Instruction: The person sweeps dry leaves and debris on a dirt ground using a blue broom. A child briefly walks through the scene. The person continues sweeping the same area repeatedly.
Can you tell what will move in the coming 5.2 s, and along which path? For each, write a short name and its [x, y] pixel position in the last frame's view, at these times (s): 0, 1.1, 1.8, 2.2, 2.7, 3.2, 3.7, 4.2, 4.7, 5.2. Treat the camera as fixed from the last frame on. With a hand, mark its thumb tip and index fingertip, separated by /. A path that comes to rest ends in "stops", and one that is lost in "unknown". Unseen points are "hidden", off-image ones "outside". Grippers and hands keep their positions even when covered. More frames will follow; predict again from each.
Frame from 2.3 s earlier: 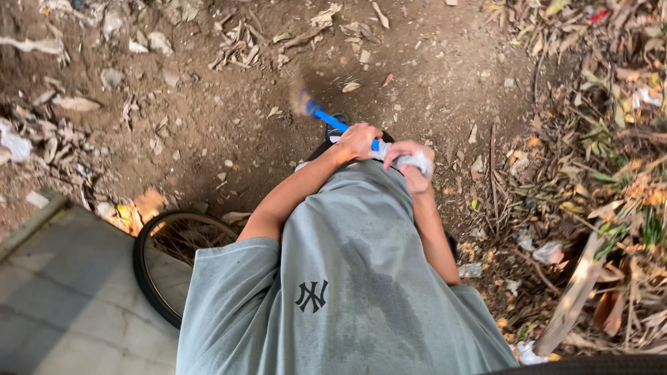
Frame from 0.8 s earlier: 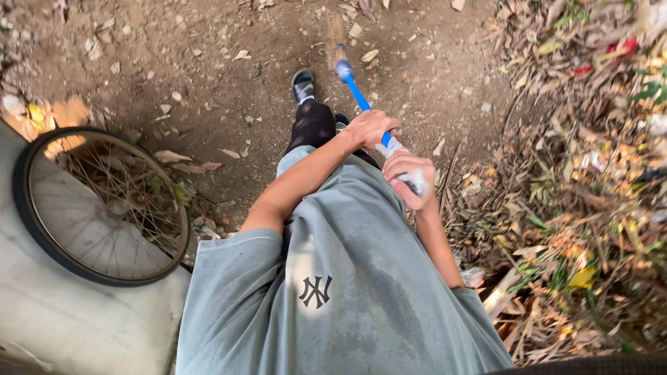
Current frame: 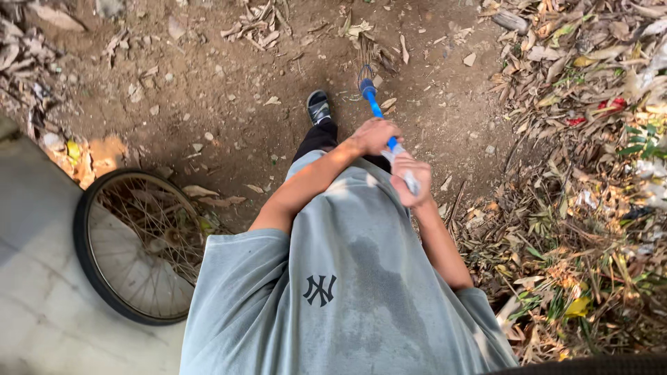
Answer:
blue-handled broom: [376, 110] [440, 74] [504, 82] [463, 90] [480, 92] [477, 125] [421, 185] [458, 191] [490, 178] [509, 173]
left hand: [399, 145]/[394, 141] [454, 119]/[456, 111] [497, 130]/[498, 125] [460, 121]/[452, 120] [481, 136]/[480, 132] [472, 156]/[465, 154] [437, 194]/[432, 197] [465, 207]/[458, 207] [486, 191]/[481, 189] [512, 186]/[505, 185]
right hand: [391, 177]/[399, 182] [515, 137]/[514, 144] [573, 154]/[566, 162] [505, 150]/[511, 151] [553, 161]/[551, 164] [496, 194]/[502, 194] [485, 237]/[488, 238] [505, 264]/[505, 264] [520, 236]/[525, 238] [588, 220]/[587, 222]

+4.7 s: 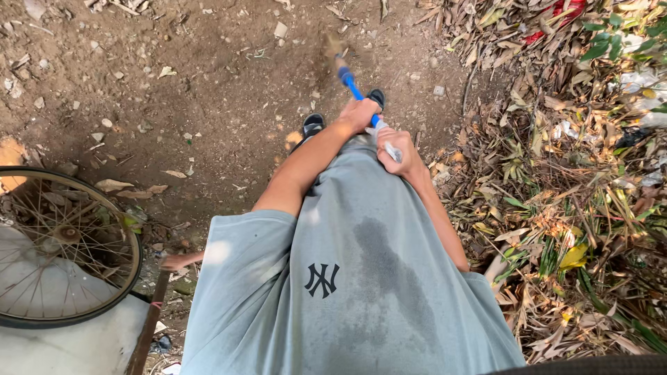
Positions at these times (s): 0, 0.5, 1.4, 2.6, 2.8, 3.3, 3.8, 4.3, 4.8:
blue-handled broom: [356, 94] [377, 81] [380, 41] outside outside outside outside outside outside
left hand: [380, 120]/[375, 119] [409, 107]/[402, 108] [400, 73]/[396, 77] outside outside outside outside outside [462, 30]/[457, 34]
right hand: [383, 153]/[389, 155] [463, 114]/[465, 119] [451, 87]/[455, 91] outside outside outside outside outside [509, 32]/[516, 33]

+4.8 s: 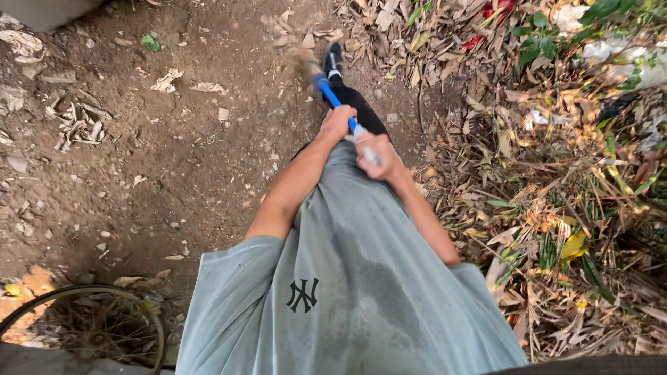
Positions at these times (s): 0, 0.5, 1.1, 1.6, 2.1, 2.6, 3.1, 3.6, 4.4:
blue-handled broom: [333, 100] [338, 135] [401, 128] [441, 121] [367, 85] [368, 14] [374, 25] [369, 75] [366, 204]
left hand: [356, 117]/[354, 120] [376, 149]/[374, 145] [426, 144]/[420, 149] [447, 133]/[440, 136] [395, 100]/[392, 102] [412, 55]/[406, 58] [394, 65]/[388, 65] [411, 94]/[398, 101] [383, 191]/[375, 193]
right hand: [364, 160]/[371, 158] [409, 182]/[409, 184] [459, 198]/[463, 201] [467, 194]/[474, 191] [443, 128]/[443, 131] [483, 55]/[477, 72] [400, 84]/[404, 84] [438, 129]/[443, 135] [389, 260]/[395, 257]

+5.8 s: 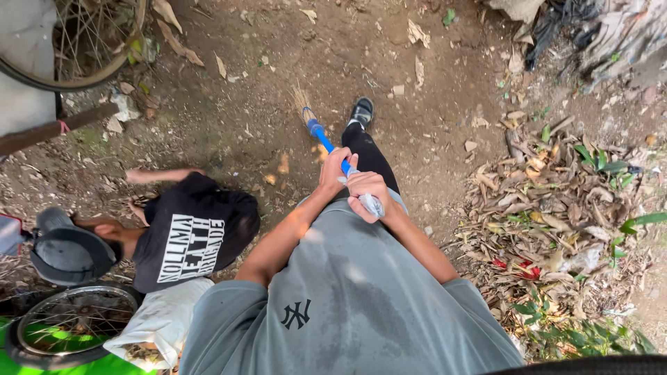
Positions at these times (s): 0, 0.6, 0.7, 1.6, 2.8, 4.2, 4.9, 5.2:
blue-handled broom: [326, 144] outside outside outside outside outside outside outside
left hand: [357, 156]/[347, 162] [386, 52]/[380, 49] [391, 13]/[382, 10] outside outside outside outside outside
right hand: [352, 198]/[362, 201] [386, 33]/[408, 37] outside outside outside outside outside outside

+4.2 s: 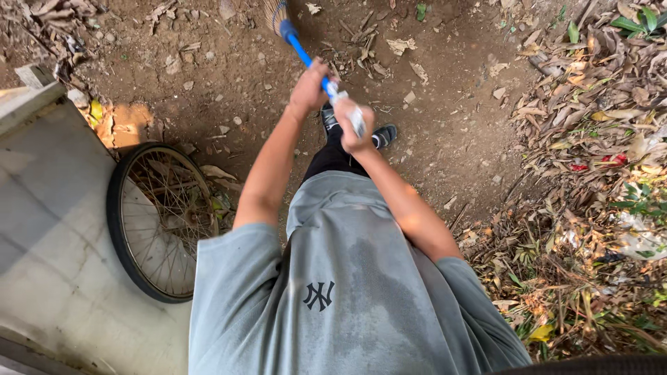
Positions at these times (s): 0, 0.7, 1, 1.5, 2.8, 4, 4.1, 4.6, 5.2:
blue-handled broom: [306, 59] [315, 72] [368, 94] [373, 105] [357, 192] [404, 176] [430, 176] [436, 116] [447, 77]
left hand: [335, 82]/[328, 80] [327, 107]/[329, 103] [394, 134]/[387, 130] [389, 144]/[391, 140] [379, 204]/[378, 199] [396, 199]/[399, 196] [413, 199]/[419, 196] [431, 150]/[428, 145] [448, 121]/[442, 117]
right hand: [341, 116]/[336, 114] [341, 147]/[350, 147] [402, 190]/[409, 193] [396, 180]/[401, 183] [408, 266]/[406, 266] [402, 251]/[406, 253] [424, 254]/[427, 256] [473, 186]/[473, 188] [491, 165]/[485, 169]

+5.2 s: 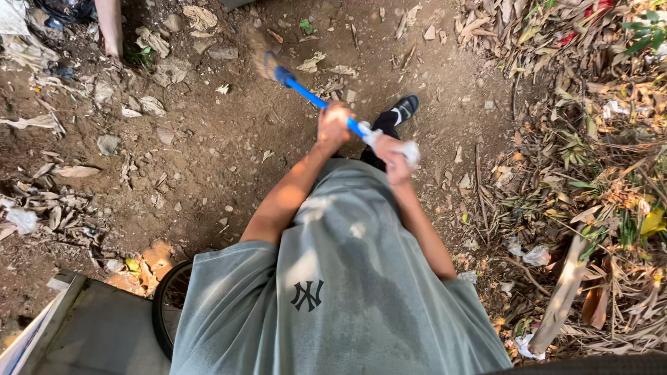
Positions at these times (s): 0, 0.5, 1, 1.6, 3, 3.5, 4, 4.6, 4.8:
blue-handled broom: [313, 98] [363, 95] [360, 106] [332, 139] [419, 181] [424, 157] [418, 142] [468, 95] [438, 102]
left hand: [356, 120]/[350, 119] [383, 126]/[378, 124] [379, 140]/[375, 135] [365, 161]/[364, 150] [434, 202]/[435, 193] [432, 176]/[429, 171] [441, 157]/[441, 154] [480, 130]/[478, 126] [455, 126]/[453, 125]
right hand: [386, 151]/[385, 157] [386, 170]/[390, 172] [384, 180]/[387, 180] [410, 177]/[412, 183] [476, 239]/[472, 240] [466, 203]/[468, 205] [505, 165]/[504, 173] [549, 141]/[545, 148] [528, 128]/[525, 133]

